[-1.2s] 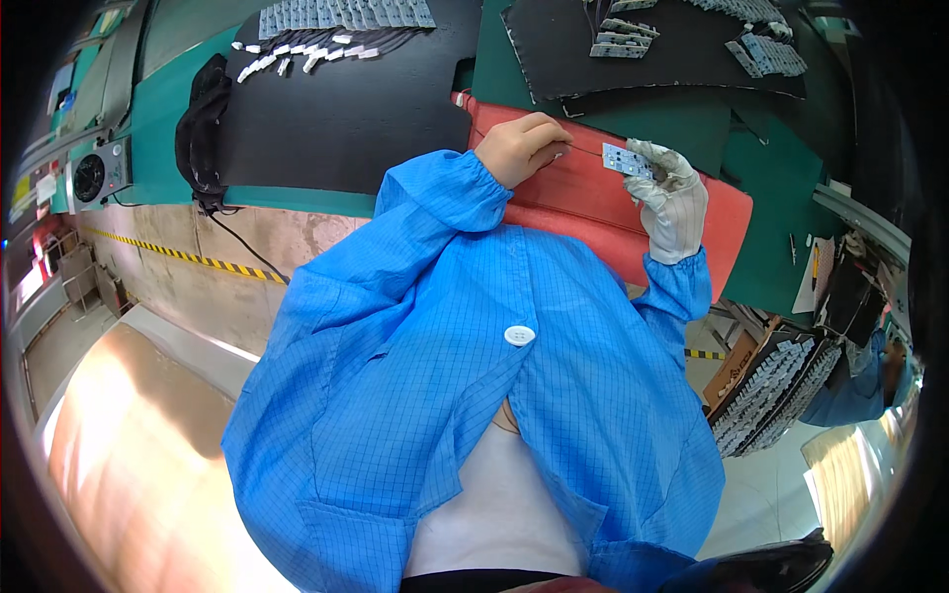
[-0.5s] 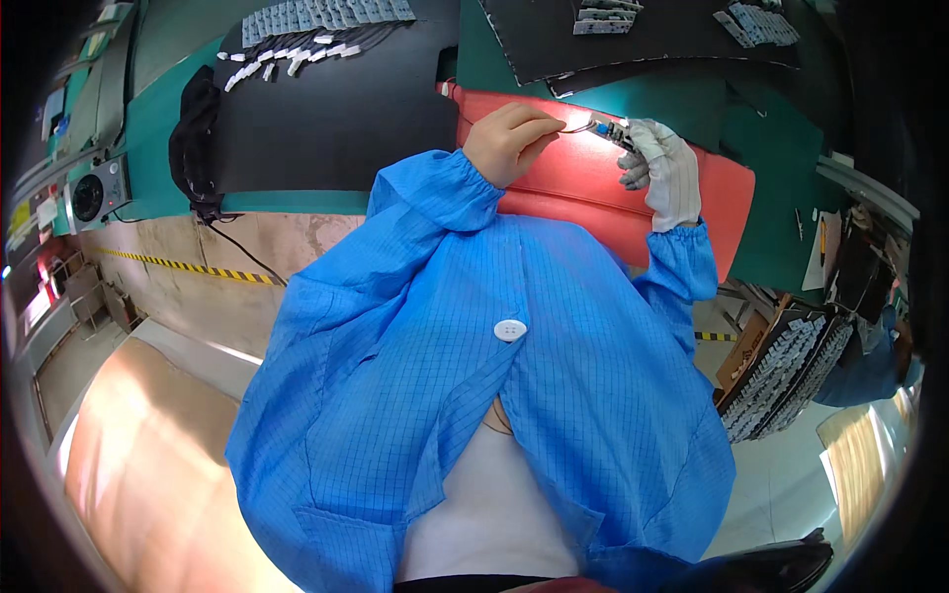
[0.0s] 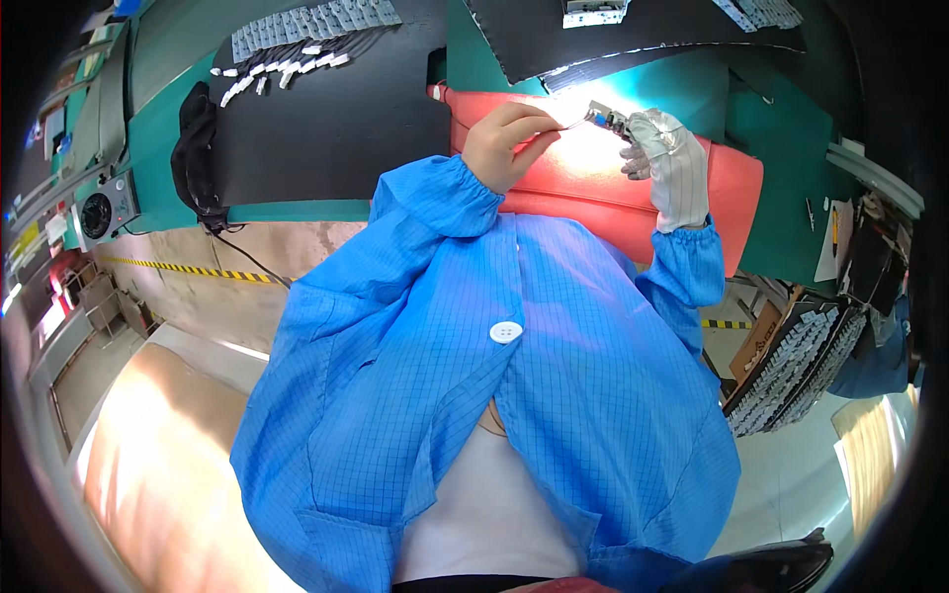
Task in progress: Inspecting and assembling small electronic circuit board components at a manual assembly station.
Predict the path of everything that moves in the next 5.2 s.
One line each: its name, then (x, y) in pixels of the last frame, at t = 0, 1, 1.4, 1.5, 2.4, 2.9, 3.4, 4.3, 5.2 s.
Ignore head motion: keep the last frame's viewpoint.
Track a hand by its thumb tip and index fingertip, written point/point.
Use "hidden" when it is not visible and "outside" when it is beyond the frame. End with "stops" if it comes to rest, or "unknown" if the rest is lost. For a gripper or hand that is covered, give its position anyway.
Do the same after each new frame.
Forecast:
small LED circuit board with wire: (608, 120) (589, 58) outside outside outside outside outside hidden hidden
small LED circuit board with wire: (390, 10) (390, 10) (570, 154) (592, 147) (614, 128) (605, 130) (614, 130) outside outside
small LED circuit board with wire: hidden hidden (401, 9) (401, 9) (401, 9) (401, 9) (401, 9) (401, 9) (604, 119)
left hand: (553, 139)/(559, 124) (408, 38)/(404, 28) (540, 132)/(560, 120) (540, 129)/(560, 119) (546, 136)/(551, 126) (545, 138)/(555, 124) (580, 150)/(580, 137) (467, 66)/(463, 58) (548, 112)/(552, 102)
right hand: (641, 119)/(634, 115) (595, 64)/(600, 48) (594, 174)/(589, 154) (609, 173)/(602, 143) (646, 133)/(635, 125) (636, 117)/(625, 120) (641, 122)/(635, 107) (591, 14)/outside (620, 140)/(610, 112)

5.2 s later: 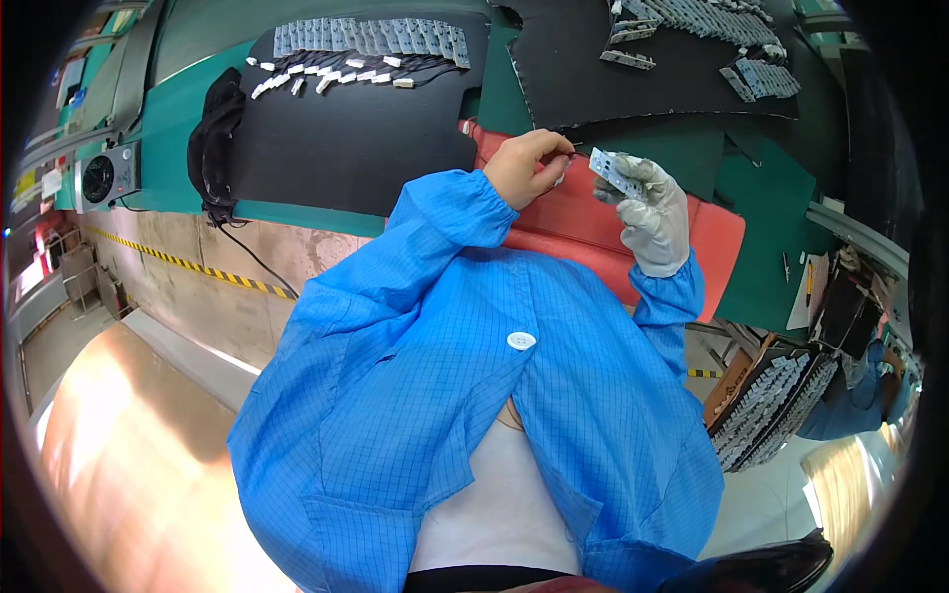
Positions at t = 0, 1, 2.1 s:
small LED circuit board with wire: (615, 173) (617, 183) (627, 60)
left hand: (564, 161)/(569, 152) (553, 180)/(562, 170) (477, 79)/(474, 75)
right hand: (628, 193)/(621, 168) (643, 173)/(634, 172) (645, 143)/(639, 131)

